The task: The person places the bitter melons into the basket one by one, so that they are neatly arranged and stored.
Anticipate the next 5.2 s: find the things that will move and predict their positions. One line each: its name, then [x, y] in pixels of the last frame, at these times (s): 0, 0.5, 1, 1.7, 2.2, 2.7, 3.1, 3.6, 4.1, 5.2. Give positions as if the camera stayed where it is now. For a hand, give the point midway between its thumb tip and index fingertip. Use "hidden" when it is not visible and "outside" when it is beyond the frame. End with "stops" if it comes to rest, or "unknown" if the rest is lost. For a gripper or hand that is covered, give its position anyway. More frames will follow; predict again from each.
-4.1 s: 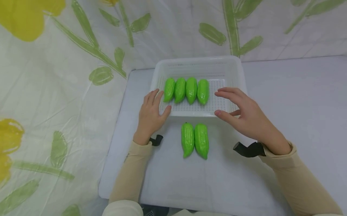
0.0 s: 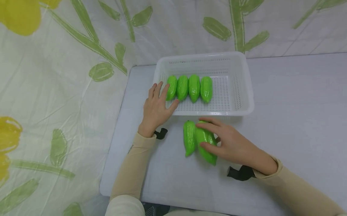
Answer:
green bitter melon: [206, 143] [216, 129] [224, 108] [221, 87] [218, 84] [217, 87] stops
right hand: [196, 135] [207, 120] [217, 97] [213, 76] [210, 75] [208, 78] [207, 81] [208, 81] [208, 80] [219, 69]

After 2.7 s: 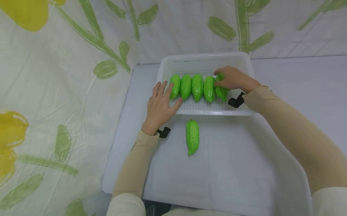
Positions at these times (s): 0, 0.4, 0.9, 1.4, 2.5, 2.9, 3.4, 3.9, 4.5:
right hand: [212, 78] [211, 81] [211, 80] [212, 80] [224, 69] [232, 83] [235, 96] stops

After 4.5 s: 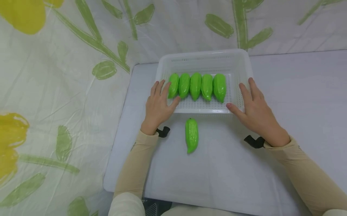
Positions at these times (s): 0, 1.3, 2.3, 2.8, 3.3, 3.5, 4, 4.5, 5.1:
green bitter melon: [191, 135] [191, 135] [191, 135] [192, 136] [192, 136] [194, 137] [199, 133] [207, 108] [221, 82]
left hand: [172, 90] [178, 112] [191, 130] [196, 129] [198, 130] [199, 131] [206, 129] [216, 103] [230, 77]

